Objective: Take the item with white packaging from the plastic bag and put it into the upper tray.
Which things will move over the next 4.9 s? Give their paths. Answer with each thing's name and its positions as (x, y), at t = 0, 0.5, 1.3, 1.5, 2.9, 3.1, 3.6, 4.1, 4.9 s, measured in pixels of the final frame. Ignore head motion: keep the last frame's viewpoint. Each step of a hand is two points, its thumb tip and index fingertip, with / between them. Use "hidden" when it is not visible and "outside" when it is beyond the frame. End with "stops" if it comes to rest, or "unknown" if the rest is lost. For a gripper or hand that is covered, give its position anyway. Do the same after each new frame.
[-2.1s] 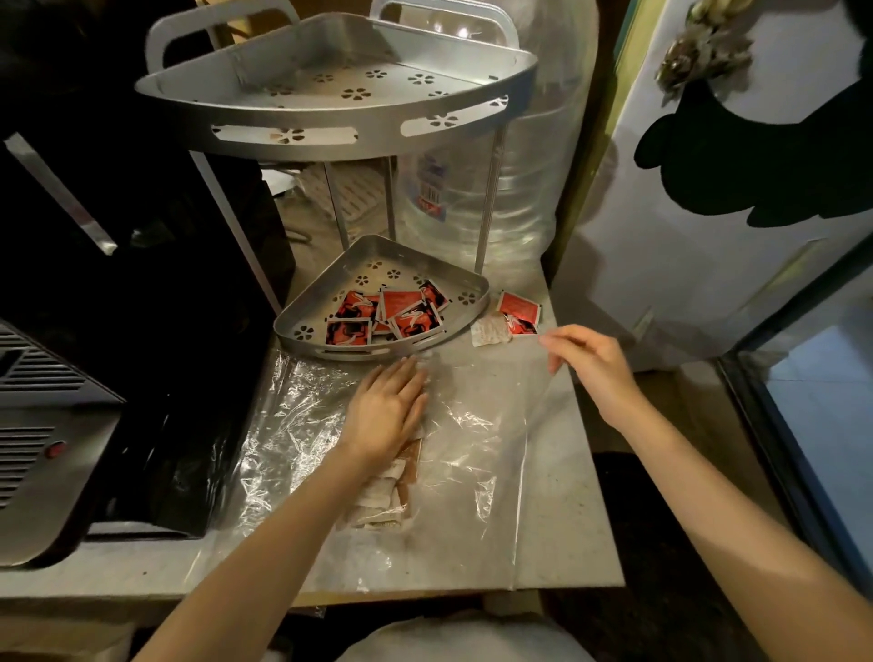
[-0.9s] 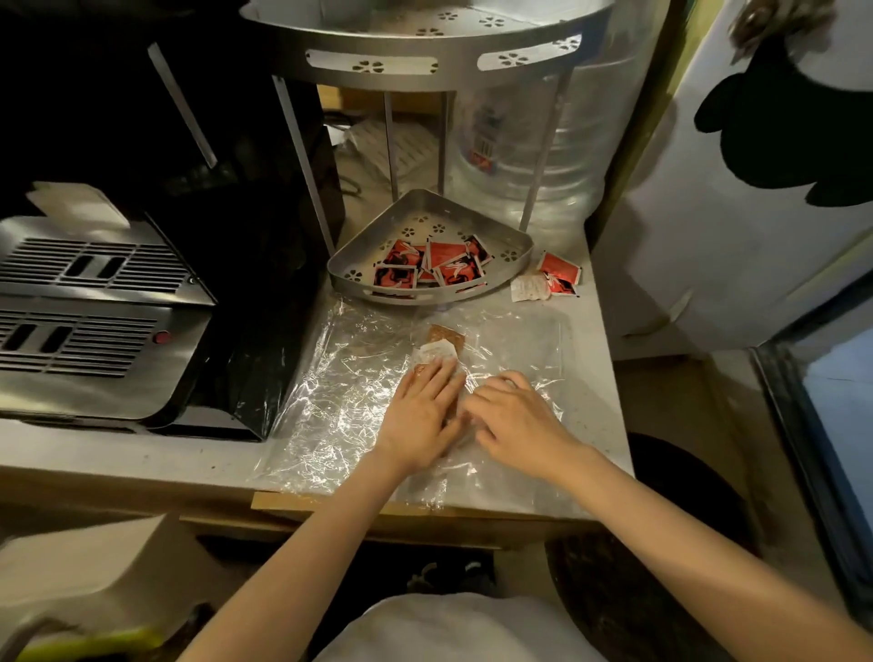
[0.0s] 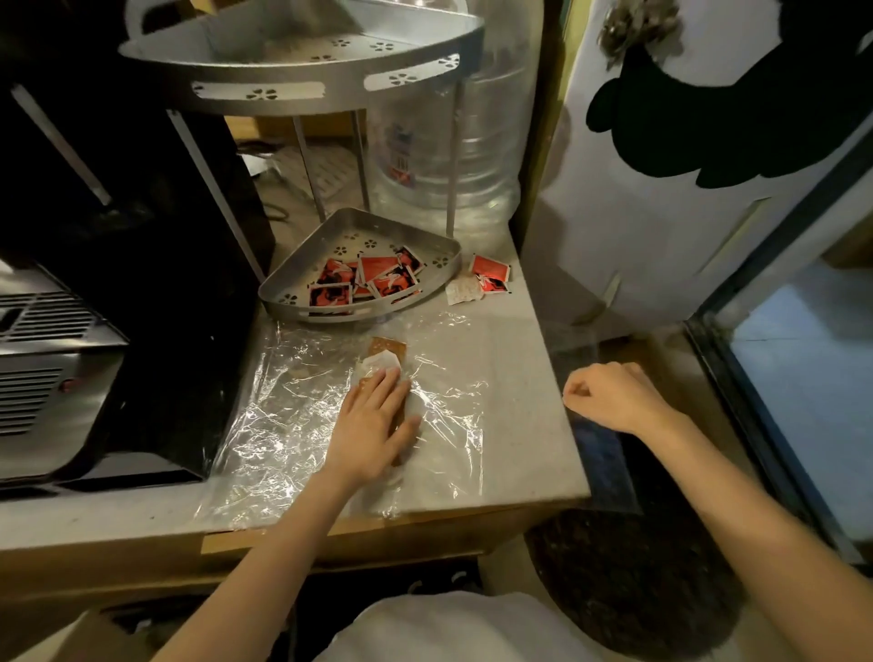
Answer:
large clear plastic bag: (450, 416) (418, 416) (406, 426) (417, 423) (427, 403) (432, 390) (427, 398) (438, 380) (407, 308)
bunch of white and brown packets: (383, 382) (381, 399) (382, 386) (383, 370) (377, 315) (369, 297) (381, 310) (406, 285) (376, 166)
left hand: (419, 414)/(409, 371) (380, 406)/(357, 381) (387, 446)/(361, 436) (382, 424)/(380, 415) (362, 346)/(377, 351) (338, 318)/(375, 329) (333, 348)/(367, 339) (364, 323)/(401, 329) (349, 230)/(372, 227)
right hand: (565, 387)/(566, 399) (456, 340)/(447, 311) (407, 346)/(424, 342) (413, 324)/(429, 328) (439, 311)/(439, 307) (442, 300)/(442, 299) (447, 311)/(452, 309) (479, 279)/(474, 268) (466, 189)/(449, 184)

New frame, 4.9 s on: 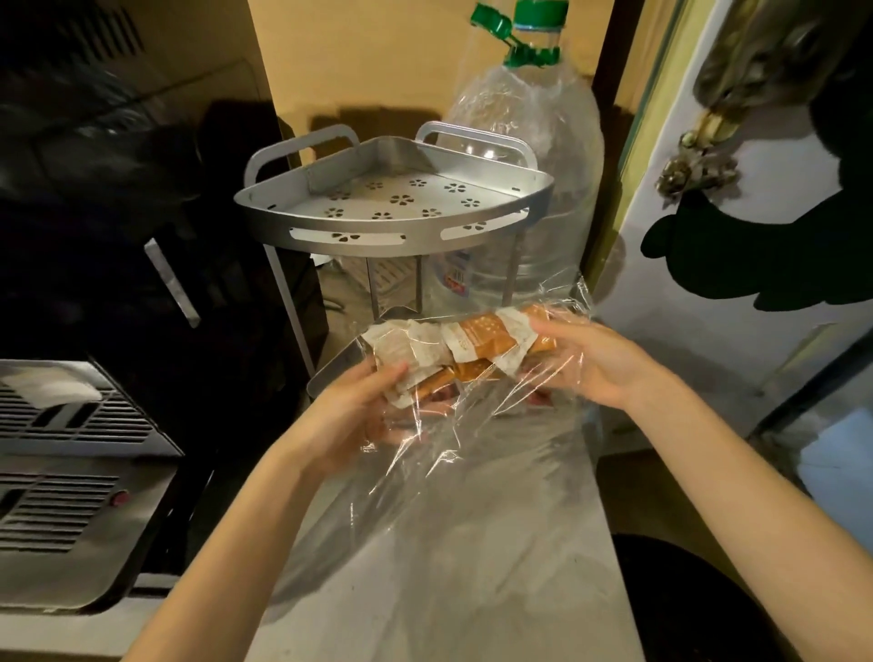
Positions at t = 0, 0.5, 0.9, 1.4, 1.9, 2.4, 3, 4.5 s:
large clear plastic bag: (457, 444) (436, 460) (440, 465) (487, 428) (501, 424) (505, 370) (442, 135) (401, 91)
bunch of white and brown packets: (457, 349) (435, 365) (448, 365) (515, 328) (520, 327) (507, 252) outside (374, 50)
left hand: (409, 364)/(430, 356) (402, 376)/(423, 364) (388, 426)/(396, 369) (351, 439)/(359, 396) (363, 426)/(372, 436) (486, 270)/(490, 266) outside outside
right hand: (527, 329)/(509, 317) (476, 363)/(464, 362) (492, 360)/(478, 352) (550, 328)/(532, 317) (560, 323)/(544, 312) (577, 227)/(552, 214) outside (442, 41)/(449, 21)

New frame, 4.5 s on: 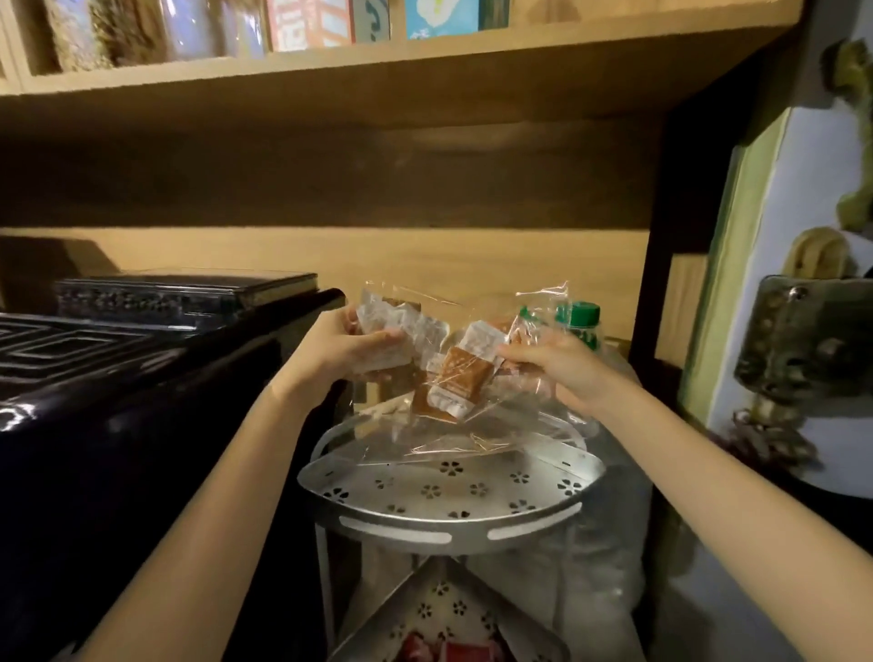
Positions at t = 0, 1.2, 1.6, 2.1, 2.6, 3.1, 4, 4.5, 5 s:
large clear plastic bag: (457, 389) (454, 381) (454, 385) (454, 319) (479, 256) (486, 226) (514, 256) (509, 318) (479, 372)
bunch of white and brown packets: (436, 362) (452, 457) (441, 455) (430, 400) (443, 445) (452, 466) stops
left hand: (407, 334)/(404, 326) (384, 330)/(369, 307) (404, 389)/(411, 386) (389, 335)/(390, 331) (398, 253)/(403, 253) (391, 184)/(398, 180) (406, 245)/(404, 221) (421, 244)/(424, 229) (439, 247)/(427, 243)
right hand: (493, 354)/(500, 330) (543, 308)/(519, 304) (546, 424)/(523, 398) (549, 351)/(528, 348) (568, 289)/(551, 287) (580, 235)/(563, 230) (635, 260)/(617, 250) (673, 242)/(659, 224) (604, 332)/(595, 285)

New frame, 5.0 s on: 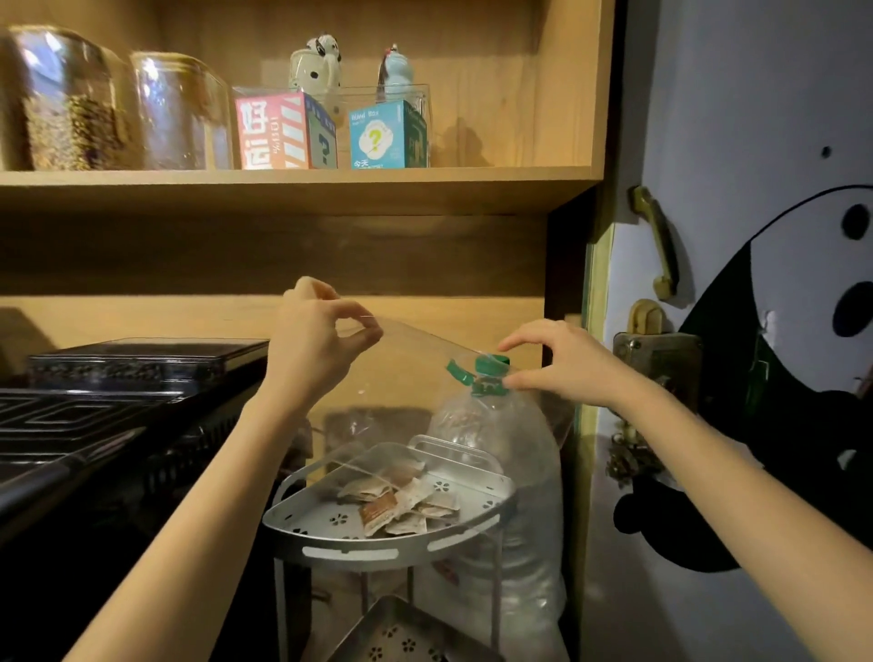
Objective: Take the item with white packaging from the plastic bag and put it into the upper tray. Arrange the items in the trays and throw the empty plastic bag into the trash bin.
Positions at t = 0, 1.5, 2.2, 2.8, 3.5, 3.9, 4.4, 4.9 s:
large clear plastic bag: (416, 416) outside outside outside stops
left hand: (383, 325)/(374, 322) outside outside outside outside outside outside outside
right hand: (499, 380)/(492, 347) outside outside outside outside outside outside outside

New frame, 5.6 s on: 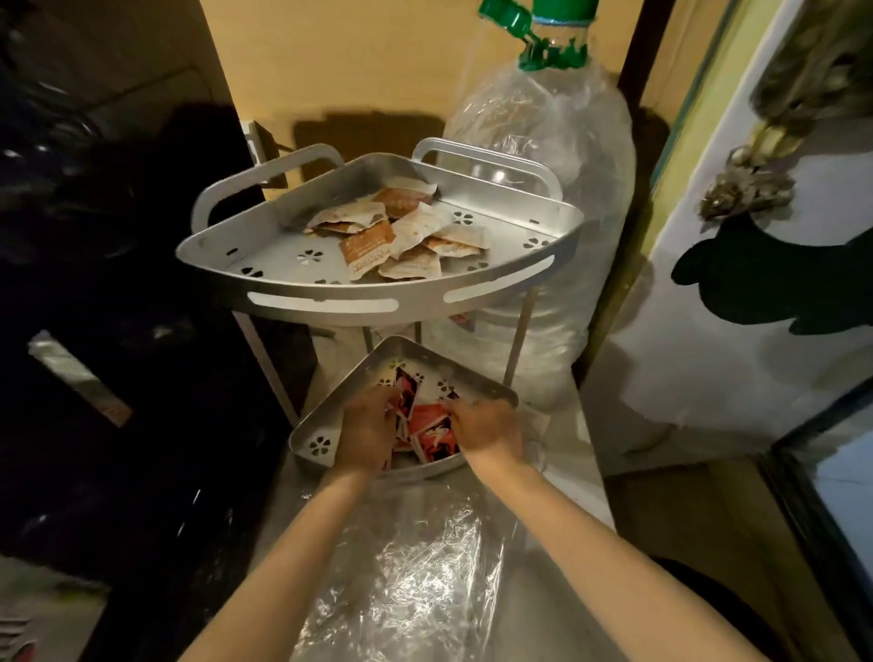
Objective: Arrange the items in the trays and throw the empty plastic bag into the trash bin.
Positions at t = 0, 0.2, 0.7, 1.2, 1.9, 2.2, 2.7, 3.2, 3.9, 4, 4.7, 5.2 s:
large clear plastic bag: (402, 573) (402, 573) (402, 573) (402, 573) (402, 573) (402, 573) (402, 573) (402, 573) (402, 573) (402, 573) (368, 640) (403, 638)
crinkled clear plastic bag: (396, 587) (396, 587) (396, 587) (396, 587) (396, 587) (396, 587) (396, 587) (396, 587) (396, 587) (396, 587) outside outside
red sachet: (449, 400) (451, 405) (466, 414) stops
white sachet: (532, 448) (532, 448) (532, 448) (525, 447) (576, 427) (625, 335) (490, 160) (377, 232) (357, 233) stops
white sachet: (533, 422) (533, 422) (533, 422) (530, 422) (581, 379) (623, 272) (521, 119) (451, 234) (440, 231) stops
left hand: (395, 399)/(405, 390) (406, 416)/(407, 391) (523, 459)/(522, 445) (531, 463)/(527, 444) (572, 432)/(567, 418) (631, 350)/(618, 326) (495, 169)/(482, 152) (386, 238)/(369, 235) (355, 448)/(354, 423) (355, 504)/(337, 464) (300, 616)/(268, 551) (329, 605)/(319, 567)
right hand: (454, 403)/(453, 407) (447, 421)/(443, 420) (535, 406)/(530, 399) (530, 431)/(540, 411) (575, 381)/(580, 370) (622, 276)/(630, 259) (512, 134)/(534, 102) (455, 234)/(496, 244) (456, 451)/(481, 397) (460, 506)/(493, 465) (432, 598)/(454, 542) (455, 584)/(460, 570)

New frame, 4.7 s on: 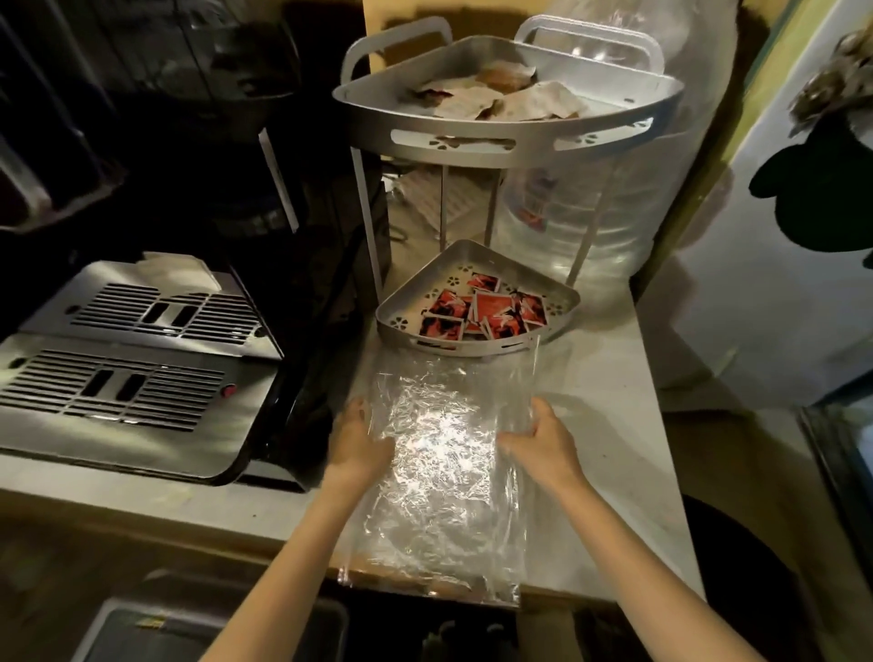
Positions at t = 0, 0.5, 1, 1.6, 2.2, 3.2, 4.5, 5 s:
large clear plastic bag: (439, 471) (471, 469) (519, 406) (516, 376) (506, 371) (482, 401) outside outside
crinkled clear plastic bag: (434, 478) (464, 489) (516, 427) (513, 390) (507, 384) (483, 412) outside outside
left hand: (389, 439)/(362, 394) (417, 427)/(407, 403) (441, 365)/(434, 333) (431, 344)/(444, 332) (444, 362)/(435, 323) (396, 410)/(397, 408) outside outside
right hand: (498, 438)/(516, 403) (520, 424)/(522, 421) (591, 357)/(583, 352) (589, 348)/(586, 332) (567, 363)/(566, 316) (505, 331)/(508, 318) outside outside

